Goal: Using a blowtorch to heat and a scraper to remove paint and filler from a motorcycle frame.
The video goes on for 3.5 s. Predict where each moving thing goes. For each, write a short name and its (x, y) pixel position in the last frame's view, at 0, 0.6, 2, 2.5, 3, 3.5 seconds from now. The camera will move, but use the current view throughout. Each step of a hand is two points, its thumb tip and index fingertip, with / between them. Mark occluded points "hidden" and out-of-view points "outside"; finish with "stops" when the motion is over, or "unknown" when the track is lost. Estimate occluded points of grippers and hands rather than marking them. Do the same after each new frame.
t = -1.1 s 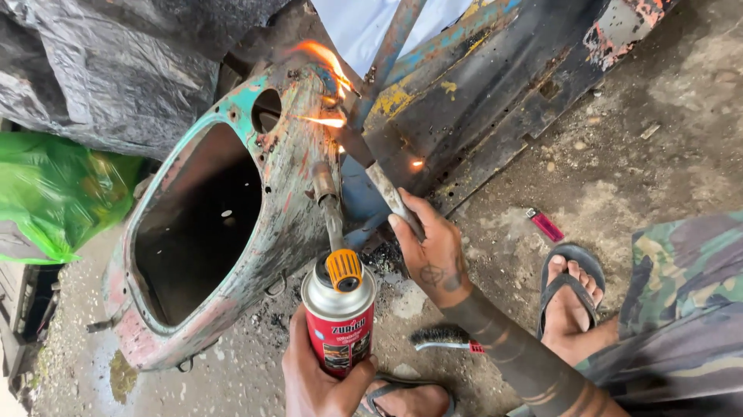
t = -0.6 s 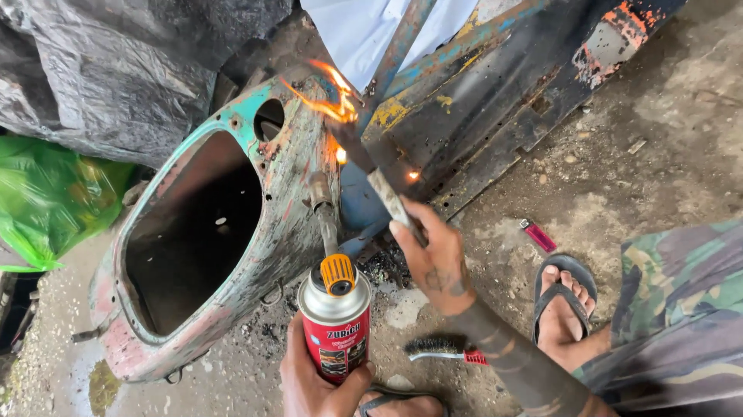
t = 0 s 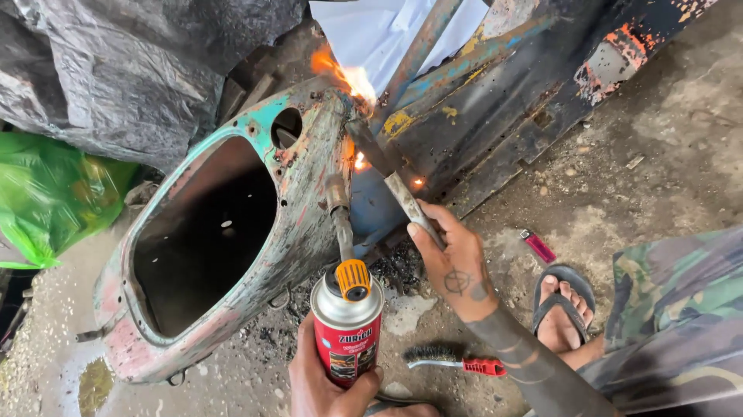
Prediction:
red butane canister blowtorch: (347, 313) (355, 305) (362, 302) (354, 306) (344, 307) (339, 311)
metal scraper with pale handle: (402, 192) (413, 168) (386, 231) (390, 207) (395, 185) (388, 191)
left hand: (376, 372)/(339, 310) (386, 365)/(347, 307) (377, 372)/(345, 292) (373, 374)/(334, 296) (366, 376)/(326, 304) (365, 375)/(325, 306)
right hand: (413, 224)/(415, 202) (423, 194)/(426, 171) (399, 273)/(404, 240) (404, 251)/(408, 221) (406, 237)/(412, 205) (405, 233)/(410, 204)

